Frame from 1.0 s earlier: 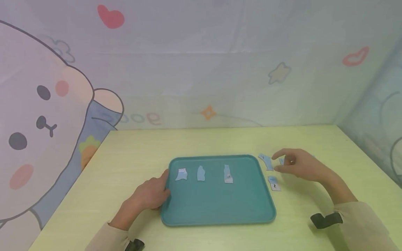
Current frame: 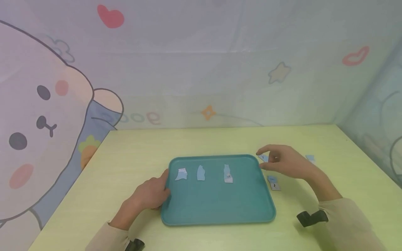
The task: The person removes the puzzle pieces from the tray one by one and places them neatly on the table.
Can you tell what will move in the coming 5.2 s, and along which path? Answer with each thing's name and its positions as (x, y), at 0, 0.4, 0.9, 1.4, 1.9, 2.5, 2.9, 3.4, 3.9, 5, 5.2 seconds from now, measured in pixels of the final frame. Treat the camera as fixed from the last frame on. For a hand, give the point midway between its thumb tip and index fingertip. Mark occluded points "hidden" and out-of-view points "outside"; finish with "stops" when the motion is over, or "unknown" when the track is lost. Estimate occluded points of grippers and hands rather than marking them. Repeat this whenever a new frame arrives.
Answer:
right hand: (254, 160) (245, 160) (236, 162) (232, 162) (230, 168) (228, 171) (227, 170) (226, 170) (226, 171) (228, 169) (229, 169)

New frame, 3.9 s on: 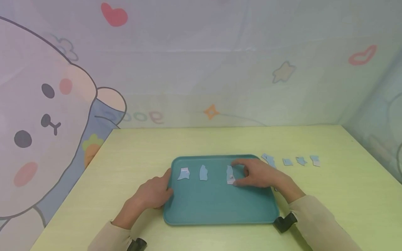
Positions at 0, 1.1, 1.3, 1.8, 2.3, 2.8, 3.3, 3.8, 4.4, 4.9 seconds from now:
long blue and white puzzle piece: (231, 175) (232, 173) (233, 172) (235, 170) (237, 168) (239, 167) (242, 166) (243, 167) (245, 166) (247, 165)
right hand: (229, 171) (231, 169) (231, 169) (233, 167) (235, 166) (238, 164) (240, 164) (241, 163) (243, 163) (245, 162)

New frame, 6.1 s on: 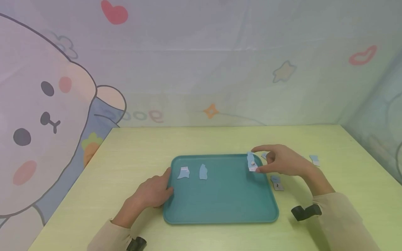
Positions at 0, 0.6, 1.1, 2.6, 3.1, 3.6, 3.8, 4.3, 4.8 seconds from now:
long blue and white puzzle piece: (252, 162) (258, 158) (262, 156) (280, 151) (287, 153) (291, 158) (291, 160) (292, 164) hidden
right hand: (249, 160) (255, 157) (258, 155) (277, 150) (283, 151) (287, 156) (287, 158) (288, 162) unknown

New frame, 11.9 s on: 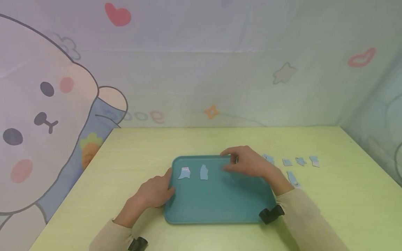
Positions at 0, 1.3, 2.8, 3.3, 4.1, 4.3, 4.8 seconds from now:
plain light blue puzzle piece: (204, 172) (204, 172) (205, 172) (208, 170) (215, 169) (217, 168) (222, 168)
right hand: (219, 161) (204, 170) (204, 168) (207, 167) (213, 166) (215, 165) (220, 164)

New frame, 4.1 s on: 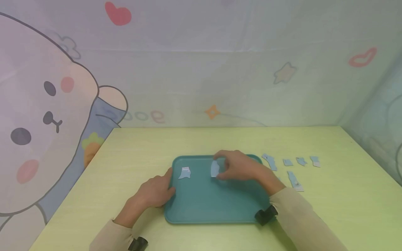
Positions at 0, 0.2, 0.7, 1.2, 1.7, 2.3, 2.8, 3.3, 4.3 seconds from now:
plain light blue puzzle piece: (215, 169) (217, 168) (222, 168) (227, 166) (233, 165) (241, 163) (247, 160) (252, 158) (262, 160)
right hand: (213, 166) (215, 165) (221, 164) (225, 163) (231, 162) (238, 160) (244, 158) (248, 156) (258, 158)

